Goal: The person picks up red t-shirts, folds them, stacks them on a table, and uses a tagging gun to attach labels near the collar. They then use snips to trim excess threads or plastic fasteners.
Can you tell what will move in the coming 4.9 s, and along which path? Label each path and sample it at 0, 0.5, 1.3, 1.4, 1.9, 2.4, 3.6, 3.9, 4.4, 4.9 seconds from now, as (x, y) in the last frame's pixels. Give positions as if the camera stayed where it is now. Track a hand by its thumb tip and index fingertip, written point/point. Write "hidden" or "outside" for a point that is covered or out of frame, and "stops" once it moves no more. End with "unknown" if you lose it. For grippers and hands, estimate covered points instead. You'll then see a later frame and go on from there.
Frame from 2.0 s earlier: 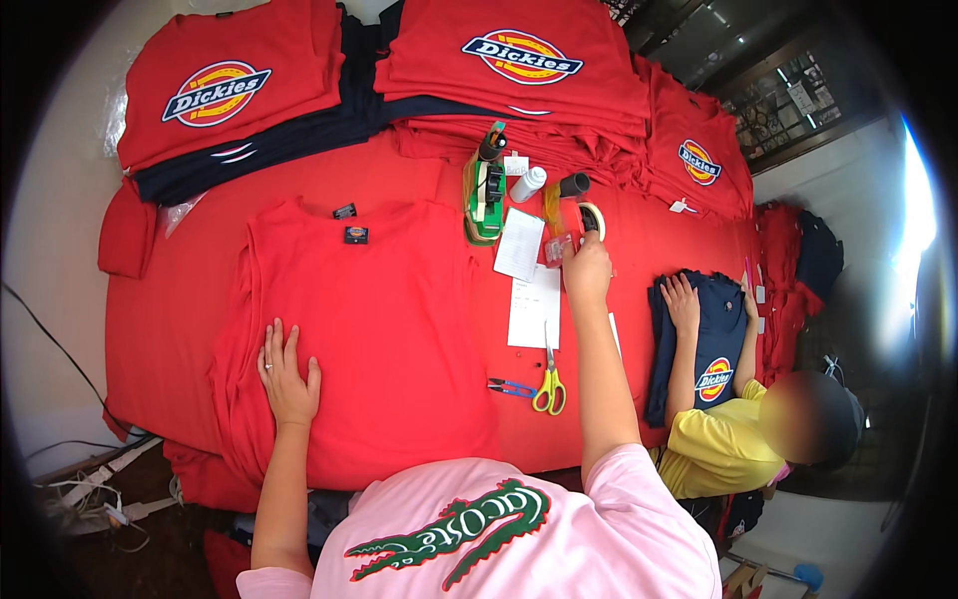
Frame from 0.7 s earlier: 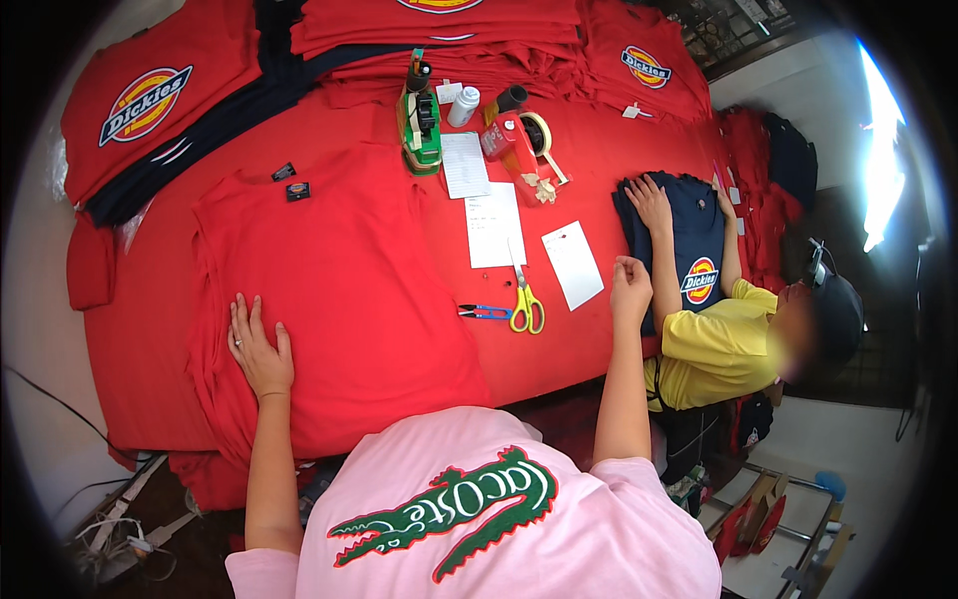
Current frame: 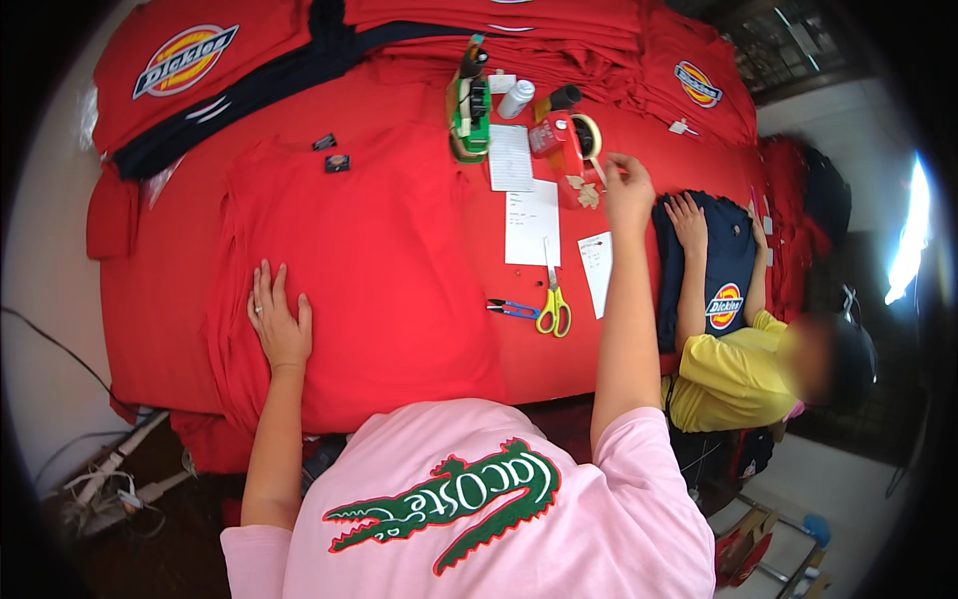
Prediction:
right hand: (608, 166)/(611, 162) (608, 178)/(607, 179) (569, 179)/(573, 186) (552, 148)/(558, 150) (483, 67)/(491, 59) (497, 74)/(502, 64) (445, 211)/(456, 178) (475, 377)/(478, 337) (483, 373)/(483, 337) (491, 365)/(492, 331)

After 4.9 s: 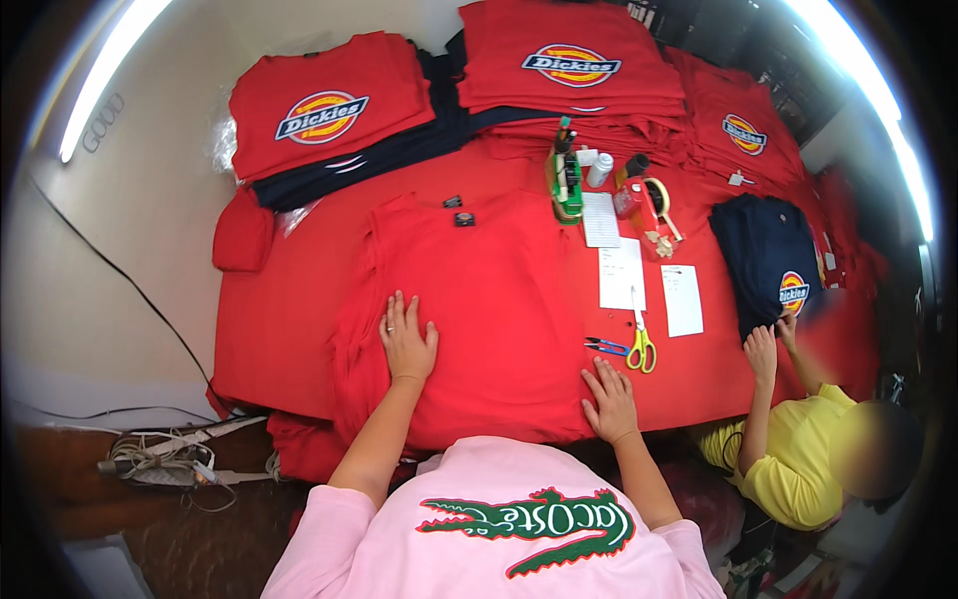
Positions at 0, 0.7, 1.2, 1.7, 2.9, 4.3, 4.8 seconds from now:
left hand: (429, 325)/(411, 298) (401, 296)/(393, 258) (422, 291)/(413, 254) (366, 211)/(366, 201) (430, 387)/(428, 350) (340, 386)/(340, 389) (357, 365)/(325, 356)
right hand: (585, 401)/(587, 370) (595, 390)/(599, 363) (561, 354)/(577, 330) (546, 345)/(570, 321) (516, 351)/(537, 319) (584, 416)/(585, 410) (586, 378)/(589, 372)

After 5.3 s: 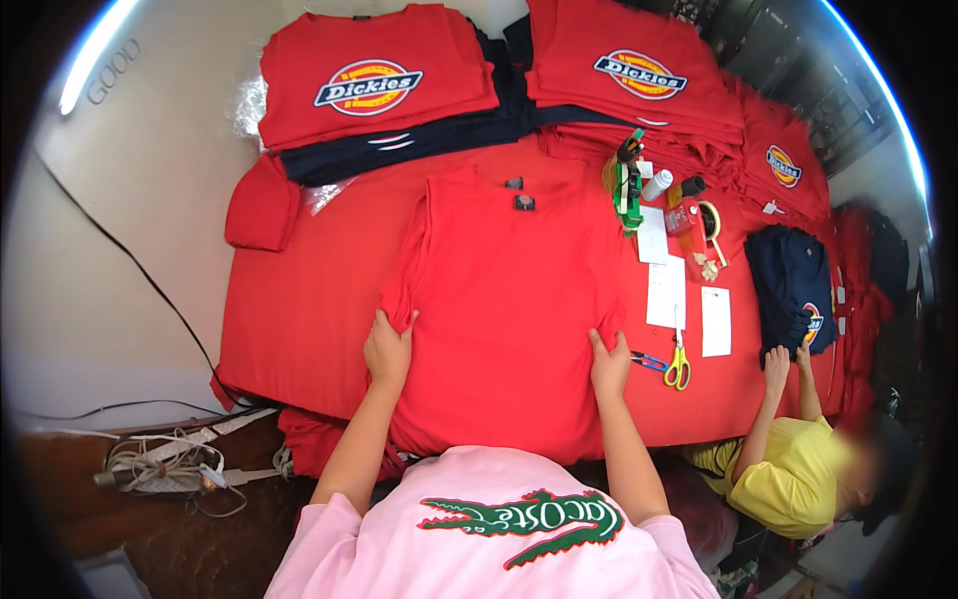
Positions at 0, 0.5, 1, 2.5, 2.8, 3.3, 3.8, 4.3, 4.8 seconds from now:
stack of plain red sleeveless shirts: (509, 311) (500, 299) (494, 304) (494, 304) (489, 304) (487, 307) (491, 293) (495, 283) (495, 283)
left hand: (415, 315)/(383, 315) (417, 243)/(382, 231) (444, 393)/(413, 358) (422, 495)/(415, 482) (396, 447)/(387, 440) (381, 425)/(374, 426) (371, 426)/(365, 430) (428, 247)/(432, 240) (481, 107)/(480, 95)
right hand: (592, 331)/(616, 332) (590, 262)/(624, 257) (547, 419)/(562, 382) (628, 466)/(628, 460) (629, 443)/(632, 435) (619, 426)/(627, 432) (623, 422)/(632, 425) (578, 324)/(588, 286) (585, 325)/(593, 289)

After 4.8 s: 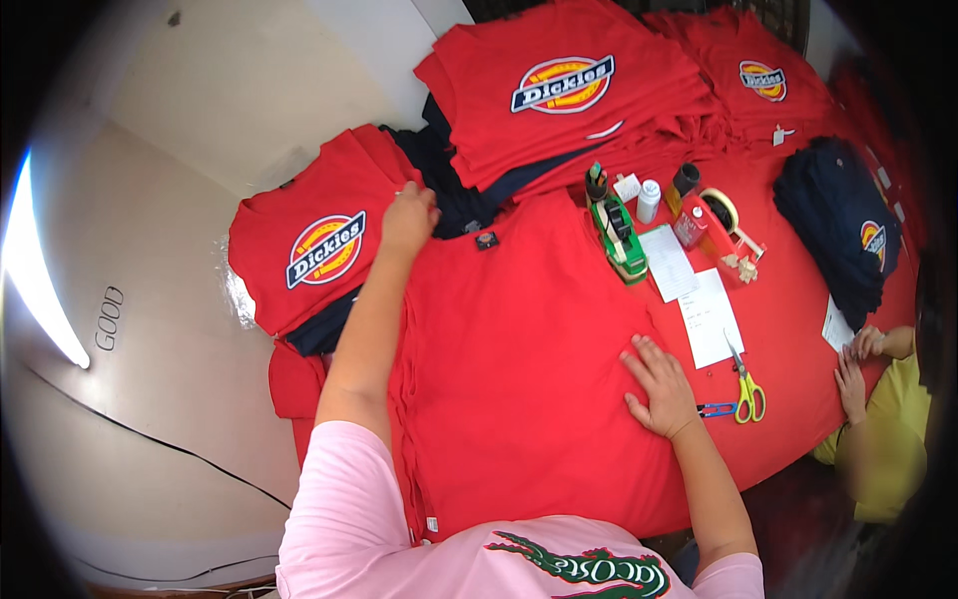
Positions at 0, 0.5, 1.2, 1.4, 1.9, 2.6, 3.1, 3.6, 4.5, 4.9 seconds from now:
pile of navy shirts: (454, 195) (429, 194) (438, 192) (434, 191) (437, 192) (423, 191) (409, 193) (406, 187) stops
left hand: (435, 213)/(429, 202) (381, 189)/(380, 192) (433, 215)/(423, 205) (421, 201)/(408, 200) (417, 206)/(410, 203) (386, 197)/(381, 200) (429, 224)/(414, 219) (421, 198)/(422, 197) (415, 193)/(425, 196) (411, 204)/(417, 203)
right hand: (630, 399)/(625, 358) (637, 391)/(637, 347) (637, 391)/(637, 349) (637, 391)/(637, 349) (638, 392)/(637, 350) (637, 392)/(637, 350) (637, 392)/(637, 350) (639, 391)/(638, 351) (726, 420)/(725, 390) (727, 429)/(729, 402)

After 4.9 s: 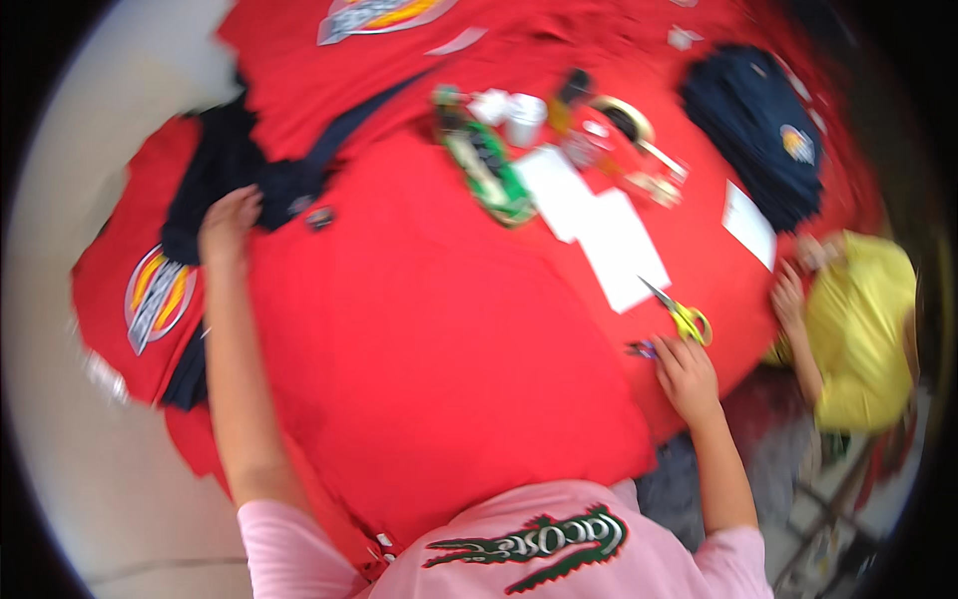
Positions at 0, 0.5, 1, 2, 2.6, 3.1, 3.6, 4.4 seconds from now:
pile of navy shirts: (228, 172) (236, 188) (219, 193) (215, 190) (220, 179) (220, 180) (218, 182) (224, 177)
blue thread snips: (644, 349) (385, 257) (254, 169) (369, 177) (371, 196) (369, 197) (367, 201) (383, 201)
left hand: (232, 196)/(240, 191) (233, 167)/(240, 165) (233, 155)/(241, 152) (281, 207)/(278, 204) (272, 193)/(247, 192) (265, 194)/(248, 189) (268, 197)/(248, 195) (236, 209)/(233, 216)
right hand: (661, 365)/(657, 338) (431, 256)/(425, 242) (255, 170)/(276, 161) (383, 160)/(365, 168) (382, 188)/(364, 198) (379, 191)/(359, 199) (378, 192)/(358, 201) (376, 190)/(365, 192)

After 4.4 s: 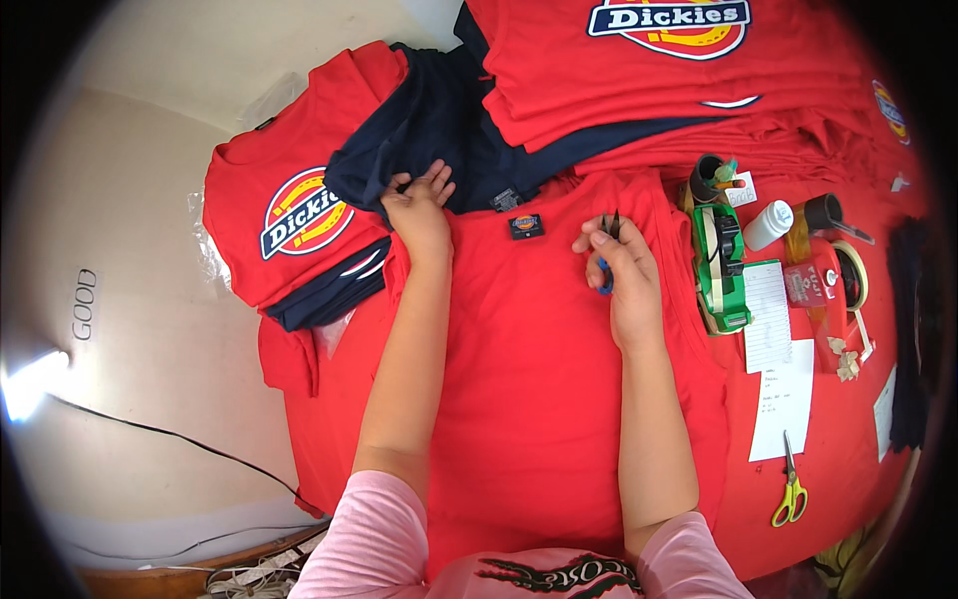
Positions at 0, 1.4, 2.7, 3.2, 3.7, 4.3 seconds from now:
blue thread snips: (608, 250) (578, 102) (574, 91) (570, 92) (580, 95) (579, 98)
left hand: (426, 170)/(420, 175) (526, 193)/(507, 177) (503, 178)/(492, 172) (498, 181)/(492, 169) (505, 180)/(479, 177) (510, 180)/(497, 180)
right hand: (599, 228)/(584, 223) (553, 90)/(548, 107) (543, 102)/(541, 115) stops

